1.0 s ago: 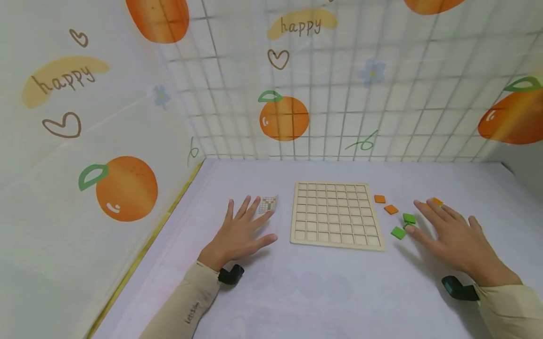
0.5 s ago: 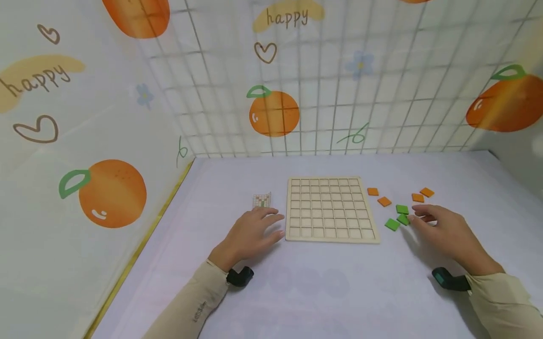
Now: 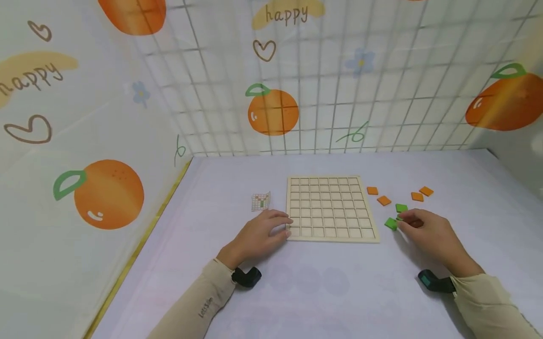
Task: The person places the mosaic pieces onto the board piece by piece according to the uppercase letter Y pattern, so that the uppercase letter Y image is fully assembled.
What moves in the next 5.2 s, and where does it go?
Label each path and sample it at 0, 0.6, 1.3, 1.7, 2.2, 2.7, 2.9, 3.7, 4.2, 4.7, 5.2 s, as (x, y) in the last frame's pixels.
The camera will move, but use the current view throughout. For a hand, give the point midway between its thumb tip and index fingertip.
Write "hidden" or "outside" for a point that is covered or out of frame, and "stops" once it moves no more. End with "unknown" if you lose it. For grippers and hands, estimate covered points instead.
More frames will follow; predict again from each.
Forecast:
green square mosaic tile: (391, 223) (392, 224) (394, 223) (396, 220) (397, 217) (381, 213) (370, 208) (347, 207) (341, 211) (336, 217) (333, 221)
right hand: (395, 220) (392, 226) (394, 224) (395, 222) (398, 214) (380, 210) (368, 204) (347, 207) (339, 209) (334, 217) (332, 220)

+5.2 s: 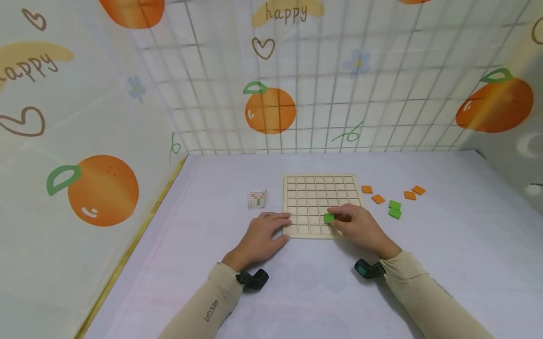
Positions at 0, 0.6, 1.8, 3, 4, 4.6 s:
right hand: (327, 217) (328, 217) (326, 218) (329, 214) (406, 207) (412, 214)

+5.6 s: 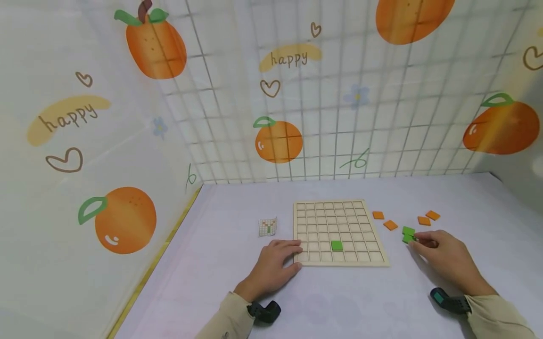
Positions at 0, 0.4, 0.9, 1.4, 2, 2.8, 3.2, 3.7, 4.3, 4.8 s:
green square mosaic tile: (408, 239) (408, 239) (408, 237) (409, 237) (406, 231) (381, 223) (372, 221) (358, 221) (347, 224) (342, 226)
right hand: (412, 242) (410, 242) (411, 242) (410, 240) (405, 226) (381, 219) (371, 218) (357, 221) (345, 223) (341, 225)

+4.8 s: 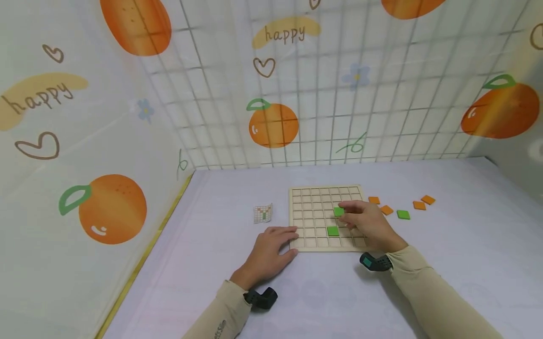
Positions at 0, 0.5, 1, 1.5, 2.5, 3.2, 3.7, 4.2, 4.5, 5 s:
green square mosaic tile: (339, 212) (335, 216) (333, 220) stops
right hand: (337, 211) (334, 216) (331, 219) (331, 219) (331, 220) (368, 204) (408, 200) (414, 206) (406, 210) (401, 212)

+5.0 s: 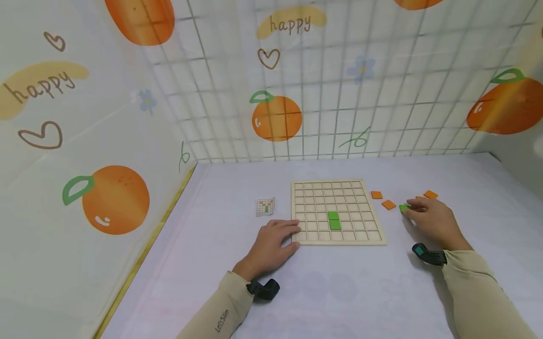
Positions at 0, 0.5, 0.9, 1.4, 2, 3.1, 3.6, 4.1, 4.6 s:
green square mosaic tile: (405, 208) (405, 209) (406, 209) (409, 208) (413, 202) (401, 201) (389, 201) (381, 204) (375, 204)
right hand: (403, 207) (404, 210) (404, 211) (405, 209) (411, 202) (398, 199) (388, 199) (379, 200) (374, 201)

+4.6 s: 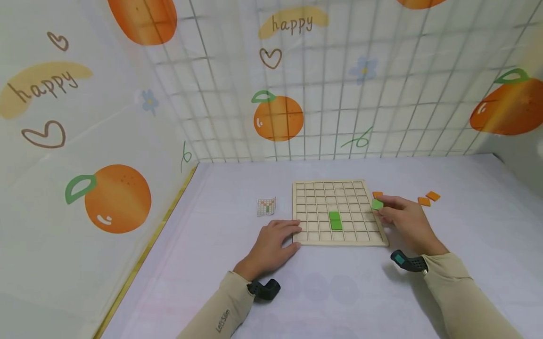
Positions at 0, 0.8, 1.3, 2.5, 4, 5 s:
green square mosaic tile: (377, 204) (361, 205) (349, 201) (337, 205) (333, 207) (333, 207)
right hand: (376, 202) (360, 201) (348, 200) (335, 203) (333, 203) (395, 192)

